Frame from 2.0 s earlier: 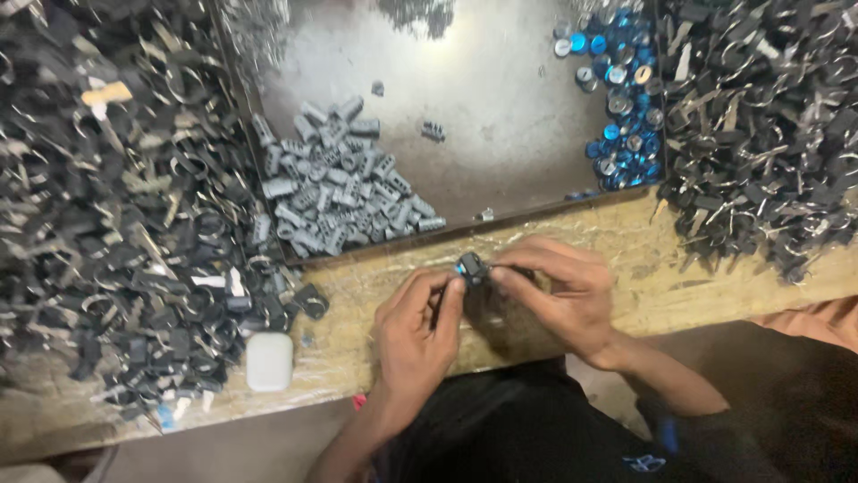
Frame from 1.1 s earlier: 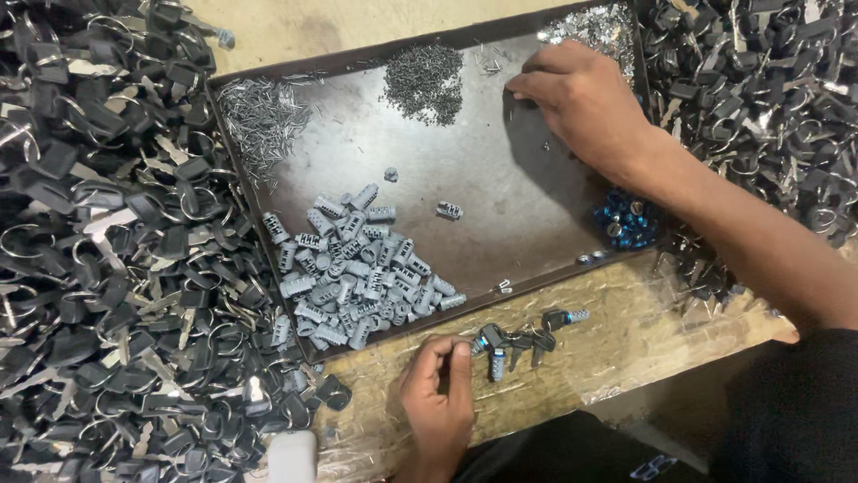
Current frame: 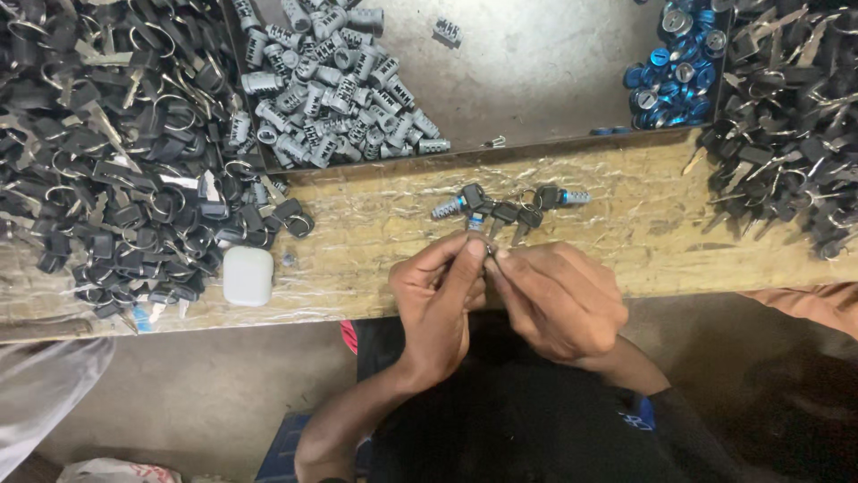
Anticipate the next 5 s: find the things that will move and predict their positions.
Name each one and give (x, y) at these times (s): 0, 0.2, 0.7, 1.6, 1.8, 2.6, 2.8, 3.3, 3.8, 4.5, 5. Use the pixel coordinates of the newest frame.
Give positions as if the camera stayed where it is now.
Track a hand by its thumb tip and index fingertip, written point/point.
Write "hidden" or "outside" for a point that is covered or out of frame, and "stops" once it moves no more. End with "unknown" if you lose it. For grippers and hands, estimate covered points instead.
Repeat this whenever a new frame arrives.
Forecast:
grey lock cylinder: hidden hidden hidden (492, 220) (511, 241) (515, 259) (508, 258) (492, 247) (429, 230) (424, 229) (440, 253)
left hand: (475, 252)/(489, 245) (480, 249)/(488, 243) (463, 234)/(474, 233) (473, 238)/(488, 253) (485, 239)/(496, 253) (489, 251)/(490, 256) (488, 252)/(481, 264) (507, 274)/(481, 246) (419, 246)/(419, 234) (424, 250)/(420, 237) (432, 259)/(427, 248)
right hand: (494, 259)/(508, 251) (504, 265)/(506, 242) (507, 217)/(499, 193) (521, 236)/(514, 206) (529, 254)/(529, 230) (509, 264)/(527, 246) (507, 262)/(519, 245) (482, 270)/(493, 247) (660, 2)/outside (619, 83)/(593, 52) (615, 88)/(589, 55)

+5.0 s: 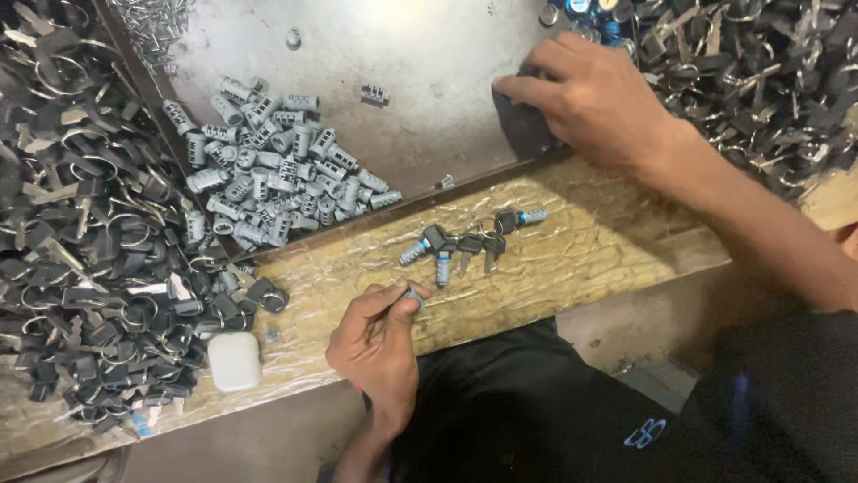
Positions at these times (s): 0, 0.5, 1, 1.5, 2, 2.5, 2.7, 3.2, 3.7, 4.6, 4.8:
bunch of black-headed keys with lock cylinders: (469, 243) (469, 243) (469, 243) (448, 254) (459, 272) (445, 252) (435, 249) stops
grey lock cylinder: (412, 297) (475, 316) (441, 305) (410, 295) (411, 274) (430, 274) (403, 262) (392, 245) stops
blue lock cap: (499, 89) (492, 308) (448, 300) (411, 293) (415, 271) (432, 273) (425, 265) (407, 245) stops
left hand: (411, 298)/(404, 289) (469, 319)/(461, 310) (469, 334)/(473, 323) (408, 307)/(409, 294) (426, 275)/(424, 259) (428, 278)/(430, 259) (420, 280)/(435, 246) (411, 269)/(406, 260) (459, 306)/(470, 293) (420, 275)/(421, 273) (420, 275)/(428, 275)
right hand: (543, 103)/(511, 80) (490, 318)/(494, 301) (472, 358)/(478, 326) (517, 290)/(475, 256) (480, 267)/(457, 251) (471, 273)/(434, 240) (476, 215)/(456, 189) outside (485, 297)/(462, 289) (415, 57)/(402, 40) (464, 214)/(459, 213)

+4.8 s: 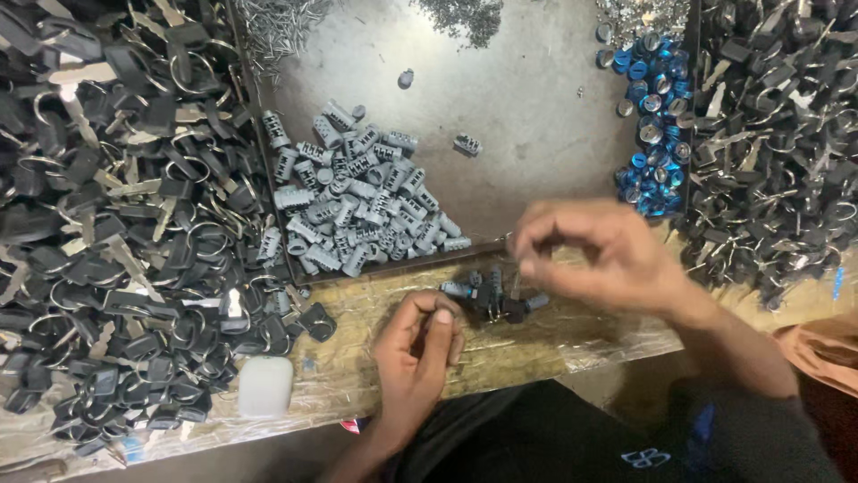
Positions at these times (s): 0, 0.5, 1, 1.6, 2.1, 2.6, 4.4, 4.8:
tiny metal lock shutter piece: hidden (522, 337) hidden hidden (499, 316) (484, 317) hidden (481, 342)
left hand: (450, 315)/(457, 315) (511, 337)/(513, 344) (491, 325)/(495, 325) (460, 311)/(461, 312) (485, 319)/(497, 311) (467, 322)/(478, 307) (428, 300)/(433, 303) (468, 332)/(480, 343)
right hand: (521, 269)/(514, 266) (537, 344)/(526, 334) (546, 253)/(540, 245) (554, 60)/(561, 55) (502, 320)/(518, 316) (497, 322)/(497, 312) (405, 96)/(404, 82) (498, 326)/(491, 298)

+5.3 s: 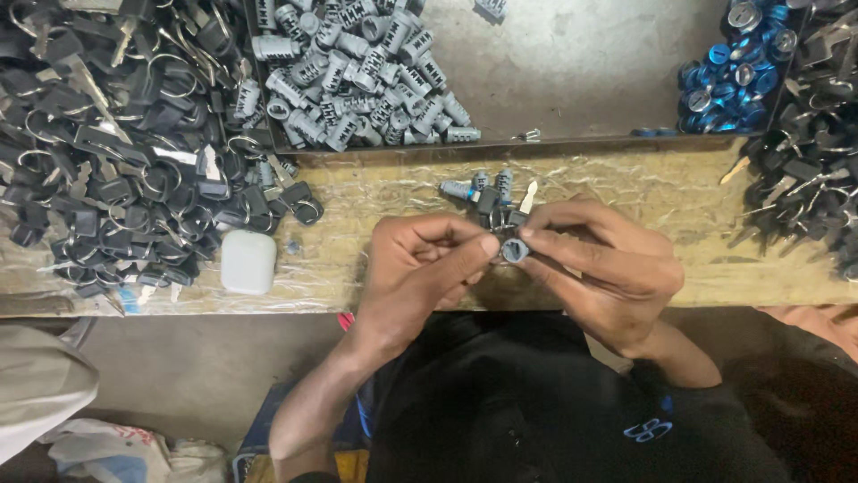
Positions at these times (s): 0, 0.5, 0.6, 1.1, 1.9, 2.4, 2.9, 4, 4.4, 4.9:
bunch of black-headed keys with lock cylinders: (493, 205) (493, 205) (493, 205) (493, 205) (493, 205) (493, 205) (493, 205) (493, 205) (608, 246) (538, 279)
grey lock cylinder: (513, 250) (512, 260) (516, 261) (500, 241) (435, 226) (431, 249) (491, 296) (450, 238) (483, 246) (477, 250)
blue lock cap: hidden hidden hidden hidden hidden (677, 27) (544, 267) (452, 236) (488, 244) (482, 249)
left hand: (486, 246)/(491, 254) (488, 253)/(489, 258) (489, 252)/(493, 259) (484, 235)/(477, 243) (433, 229)/(431, 219) (423, 244)/(419, 233) (475, 289)/(482, 283) (443, 246)/(454, 228) (486, 244)/(495, 237) (485, 256)/(491, 245)
right hand: (522, 257)/(528, 228) (522, 271)/(531, 238) (522, 271)/(532, 238) (512, 262)/(513, 231) (678, 55)/(689, 35) (674, 48)/(701, 22) (570, 269)/(568, 245) (517, 259)/(543, 225) (621, 280)/(614, 265) (547, 280)/(536, 253)

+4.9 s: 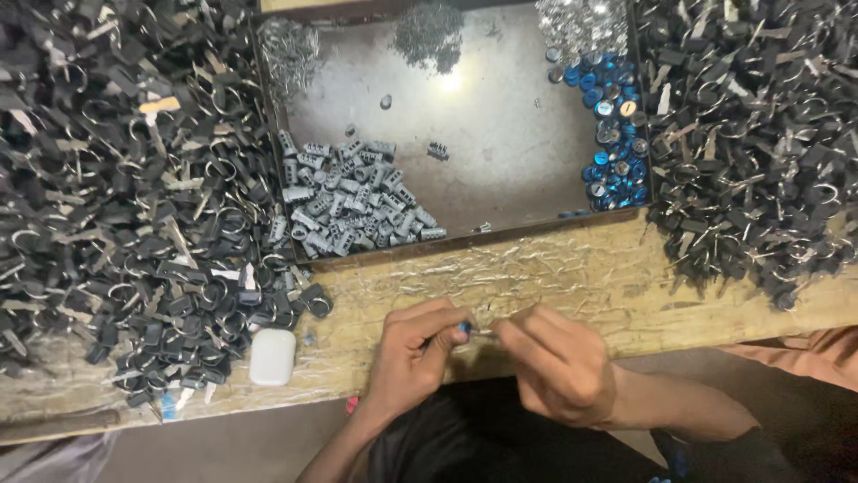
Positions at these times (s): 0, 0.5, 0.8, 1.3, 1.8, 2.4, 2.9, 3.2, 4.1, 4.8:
bunch of black-headed keys with lock cylinders: (499, 335) (515, 274) (525, 235) hidden hidden hidden hidden hidden hidden hidden
tiny metal lock shutter piece: hidden hidden hidden hidden hidden hidden (448, 299) (501, 322) hidden hidden
left hand: (468, 333)/(472, 323) (475, 334)/(478, 311) (437, 305)/(441, 286) (437, 306)/(441, 310) (496, 333)/(505, 339) (462, 305)/(463, 302) (445, 299)/(453, 301) (484, 322)/(486, 322) (473, 304)/(472, 308) (475, 316)/(472, 321)
right hand: (522, 345)/(503, 321) (501, 336)/(482, 311) (549, 160)/(530, 149) (552, 119)/(556, 112) (517, 342)/(513, 331) (465, 112)/(454, 100) (486, 198)/(482, 199) (515, 321)/(510, 318) (571, 139)/(566, 128) (556, 80)/(542, 70)

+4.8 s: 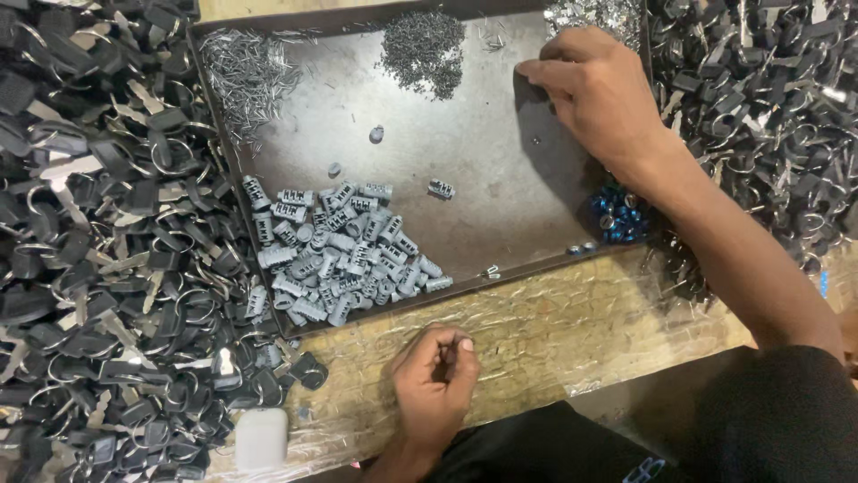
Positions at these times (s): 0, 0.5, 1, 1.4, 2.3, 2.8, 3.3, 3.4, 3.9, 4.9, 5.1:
grey lock cylinder: hidden hidden hidden hidden hidden hidden (369, 182) (390, 175) (513, 353) (496, 373) (462, 360)
tiny metal lock shutter piece: hidden hidden hidden (496, 339) (488, 353) hidden hidden hidden (497, 357) hidden hidden
left hand: (468, 341)/(465, 347) (446, 313)/(446, 314) (442, 312)/(444, 314) (474, 333)/(483, 331) (474, 350)/(483, 344) (476, 352)/(483, 346) (461, 341)/(463, 341) (461, 338)/(463, 338) (480, 351)/(492, 361) (488, 380)/(481, 371) (455, 354)/(457, 347)
right hand: (547, 83)/(531, 70) (530, 86)/(530, 78) (538, 86)/(526, 81) (509, 347)/(521, 343) (490, 352)/(501, 353) (510, 365)/(487, 345) (387, 195)/(377, 171) (392, 174)/(386, 151) (521, 351)/(525, 330) (496, 382)/(514, 375) (525, 326)/(527, 308)

